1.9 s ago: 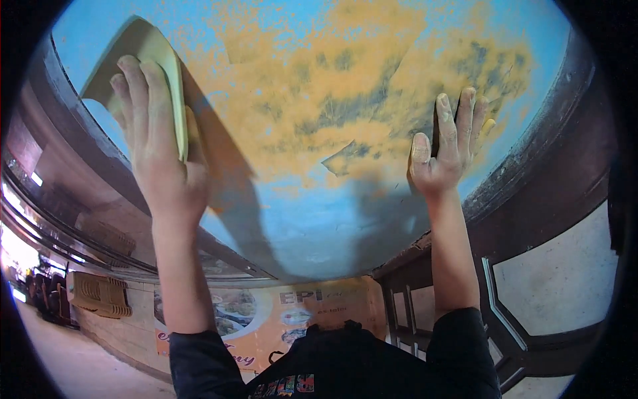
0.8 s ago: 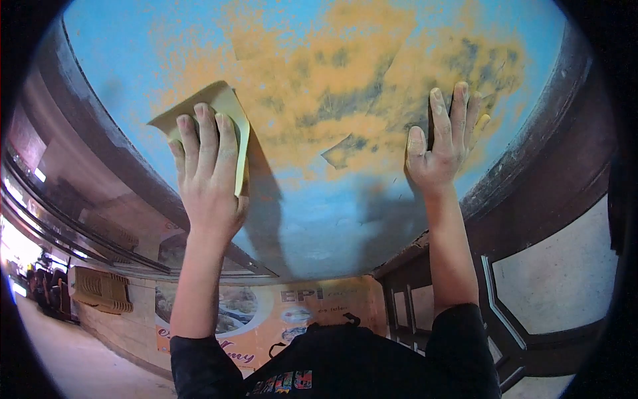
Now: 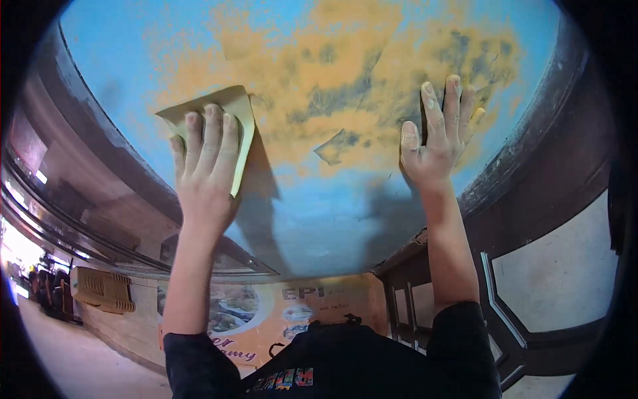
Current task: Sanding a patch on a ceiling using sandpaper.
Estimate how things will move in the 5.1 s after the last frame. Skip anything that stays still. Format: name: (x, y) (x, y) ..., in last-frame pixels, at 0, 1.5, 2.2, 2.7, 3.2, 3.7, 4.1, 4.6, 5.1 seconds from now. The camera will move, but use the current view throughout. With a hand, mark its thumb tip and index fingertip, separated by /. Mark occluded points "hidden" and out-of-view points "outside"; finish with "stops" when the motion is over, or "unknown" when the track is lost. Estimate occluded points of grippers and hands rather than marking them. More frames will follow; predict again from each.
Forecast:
folded yellow sandpaper sheet: (212, 131) (252, 142) (214, 60) (232, 71) (257, 69) (284, 127) (274, 141) (249, 157) (241, 151)
left hand: (221, 156)/(227, 108) (275, 161)/(265, 121) (248, 107)/(249, 49) (270, 114)/(264, 62) (289, 116)/(292, 61) (294, 153)/(300, 101) (287, 170)/(286, 124) (270, 169)/(257, 136) (266, 166)/(246, 137)

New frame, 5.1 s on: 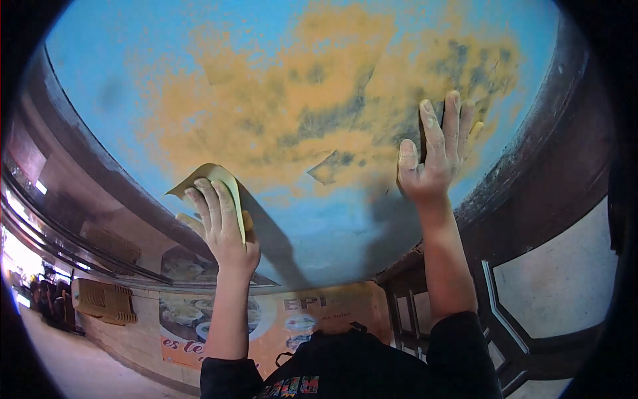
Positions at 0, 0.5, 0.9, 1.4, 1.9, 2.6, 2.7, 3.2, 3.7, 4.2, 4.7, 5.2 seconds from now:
folded yellow sandpaper sheet: (210, 196) (228, 189) (239, 190) (215, 189) (163, 105) (156, 139) (217, 205) (139, 124) (158, 147) (172, 157) (174, 165) (206, 201)
left hand: (239, 209)/(213, 180) (250, 198)/(230, 169) (260, 203)/(249, 170) (234, 200)/(220, 169) (196, 138)/(186, 95) (196, 166)/(179, 130) (239, 215)/(223, 190) (181, 149)/(165, 112) (199, 172)/(180, 138) (198, 175)/(181, 144) (198, 177)/(184, 147) (225, 208)/(210, 183)
right hand: (408, 138)/(418, 101) (420, 138)/(431, 103) (422, 140)/(432, 107) (405, 146)/(416, 110) (407, 147)/(417, 113) (405, 148)/(418, 113) (401, 148)/(414, 112) (404, 146)/(416, 112) (404, 146)/(416, 111) (397, 146)/(407, 111) stops

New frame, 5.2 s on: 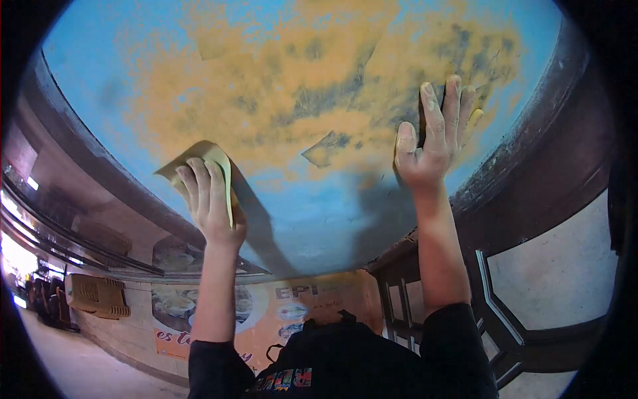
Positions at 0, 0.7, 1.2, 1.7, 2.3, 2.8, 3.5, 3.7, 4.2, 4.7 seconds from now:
folded yellow sandpaper sheet: (201, 176) (148, 117) (177, 145) (208, 190) (221, 192) (234, 177) (207, 136) (228, 171) (210, 159) (209, 153)
left hand: (222, 183)/(206, 155) (175, 140)/(157, 100) (199, 160)/(183, 126) (224, 208)/(214, 171) (239, 204)/(225, 175) (253, 197)/(242, 159) (229, 165)/(223, 129) (246, 191)/(236, 158) (232, 188)/(218, 147) (228, 177)/(219, 142)
right hand: (407, 120)/(420, 84) (409, 120)/(422, 82) (411, 119)/(424, 81) (406, 120)/(419, 83) (406, 115)/(418, 80) (407, 105)/(419, 73) (404, 113)/(417, 80) (406, 113)/(420, 78) (409, 117)/(422, 84) (394, 120)/(404, 87)

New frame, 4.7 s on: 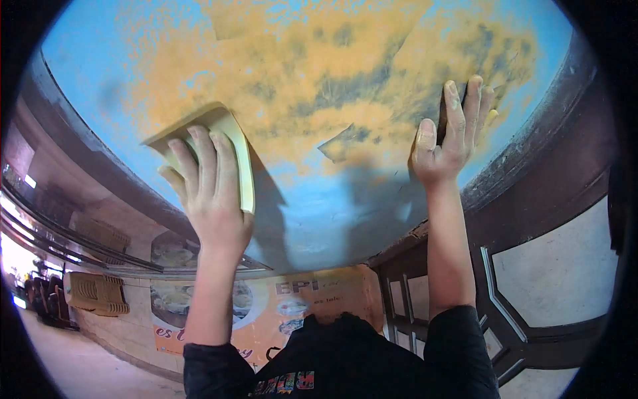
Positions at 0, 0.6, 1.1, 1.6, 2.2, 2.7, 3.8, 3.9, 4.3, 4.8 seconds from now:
folded yellow sandpaper sheet: (207, 150) (196, 141) (202, 144) (206, 143) (212, 111) (210, 93) (196, 116) (159, 57) (152, 45) (204, 89)
left hand: (231, 178)/(220, 136) (221, 181)/(207, 130) (238, 182)/(217, 132) (250, 171)/(230, 128) (245, 145)/(225, 100) (248, 131)/(236, 85) (229, 148)/(212, 98) (207, 109)/(192, 46) (199, 97)/(182, 20) (223, 148)/(229, 70)
right hand: (429, 116)/(443, 81) (436, 111)/(450, 77) (443, 119)/(460, 85) (445, 117)/(460, 83) (436, 110)/(451, 78) (435, 105)/(447, 75) (445, 113)/(461, 80) (447, 113)/(463, 79) (452, 117)/(472, 82) (455, 119)/(473, 82)

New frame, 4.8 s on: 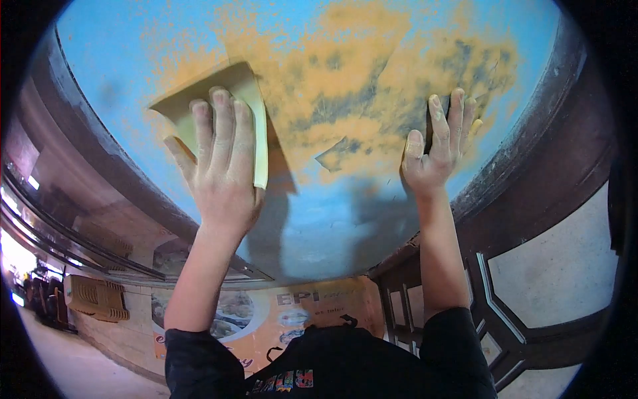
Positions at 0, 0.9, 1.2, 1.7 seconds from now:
folded yellow sandpaper sheet: (219, 115) (219, 90) (171, 91) (179, 103)
left hand: (233, 157)/(237, 102) (233, 125)/(226, 77) (224, 119)/(207, 70) (228, 129)/(217, 82)

